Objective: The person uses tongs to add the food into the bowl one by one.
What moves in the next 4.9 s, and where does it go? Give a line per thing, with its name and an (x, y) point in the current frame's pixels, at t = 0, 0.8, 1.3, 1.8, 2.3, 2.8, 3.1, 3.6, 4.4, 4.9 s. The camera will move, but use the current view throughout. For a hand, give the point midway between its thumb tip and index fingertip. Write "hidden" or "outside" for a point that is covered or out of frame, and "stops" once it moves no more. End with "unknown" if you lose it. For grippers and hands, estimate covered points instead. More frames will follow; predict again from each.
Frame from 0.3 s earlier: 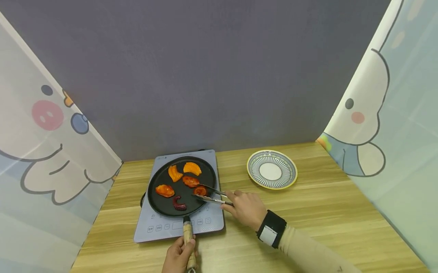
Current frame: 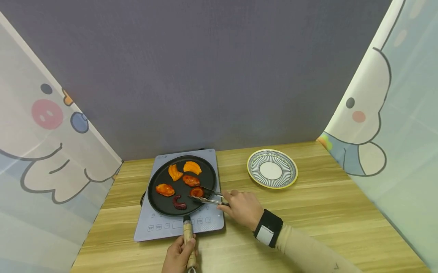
metal tongs: (214, 198) (214, 198) (213, 198) (213, 200) (214, 200) (217, 200) (222, 198) (230, 193) (245, 187) (256, 186)
right hand: (220, 204) (219, 204) (218, 204) (218, 206) (220, 205) (223, 205) (228, 204) (236, 200) (252, 196) (262, 198)

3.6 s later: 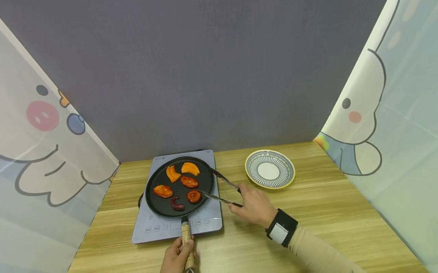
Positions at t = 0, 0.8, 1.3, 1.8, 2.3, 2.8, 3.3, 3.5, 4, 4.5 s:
metal tongs: (229, 193) (243, 187) (254, 186) (265, 185) (274, 184) (282, 185) (285, 184) stops
right hand: (234, 200) (250, 196) (260, 198) (272, 196) (282, 196) (290, 196) (294, 196) (295, 198) (297, 201) (296, 202)

